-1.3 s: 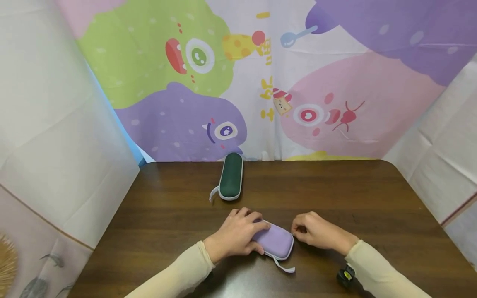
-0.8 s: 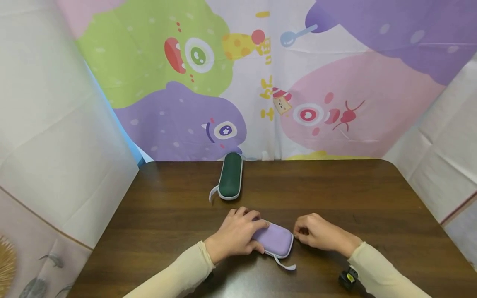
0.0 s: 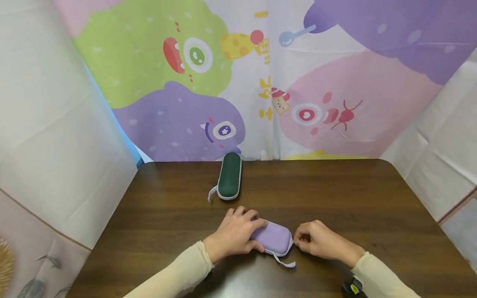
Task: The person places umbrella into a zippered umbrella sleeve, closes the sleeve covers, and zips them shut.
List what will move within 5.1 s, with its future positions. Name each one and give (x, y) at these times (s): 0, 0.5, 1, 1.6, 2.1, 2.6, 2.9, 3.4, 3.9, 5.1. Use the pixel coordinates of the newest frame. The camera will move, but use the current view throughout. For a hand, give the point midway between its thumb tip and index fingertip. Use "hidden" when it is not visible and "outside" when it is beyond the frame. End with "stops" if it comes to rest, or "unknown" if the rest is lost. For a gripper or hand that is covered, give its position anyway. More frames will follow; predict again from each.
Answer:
lavender zippered umbrella case: (266, 235) (264, 230) (262, 224) stops
right hand: (291, 239) (290, 223) (286, 214) (288, 216) (290, 219) (291, 222) (290, 222) (290, 224) (290, 228) (282, 237)

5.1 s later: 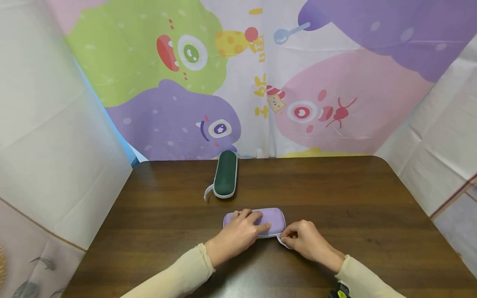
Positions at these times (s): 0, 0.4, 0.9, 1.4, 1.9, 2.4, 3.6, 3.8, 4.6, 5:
lavender zippered umbrella case: (256, 223) (255, 223) (255, 223) (256, 223) (255, 224) (256, 224) (272, 227) (272, 227) (270, 223) (267, 216)
left hand: (261, 225) (260, 224) (259, 225) (243, 228) (237, 223) (242, 223) (260, 210) (260, 209) (261, 210) (262, 203)
right hand: (278, 234) (275, 235) (280, 233) (284, 212) (265, 208) (265, 213) (278, 232) (279, 233) (274, 233) (271, 225)

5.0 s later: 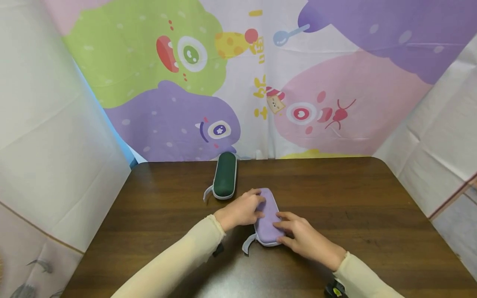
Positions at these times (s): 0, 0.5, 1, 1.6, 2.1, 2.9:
lavender zippered umbrella case: (267, 217) (265, 207) (264, 196) (263, 188) (262, 181) (260, 174)
left hand: (261, 204) (261, 196) (260, 186) (259, 178) (257, 172) (256, 166)
right hand: (271, 226) (268, 216) (266, 206) (264, 196) (262, 190) (260, 182)

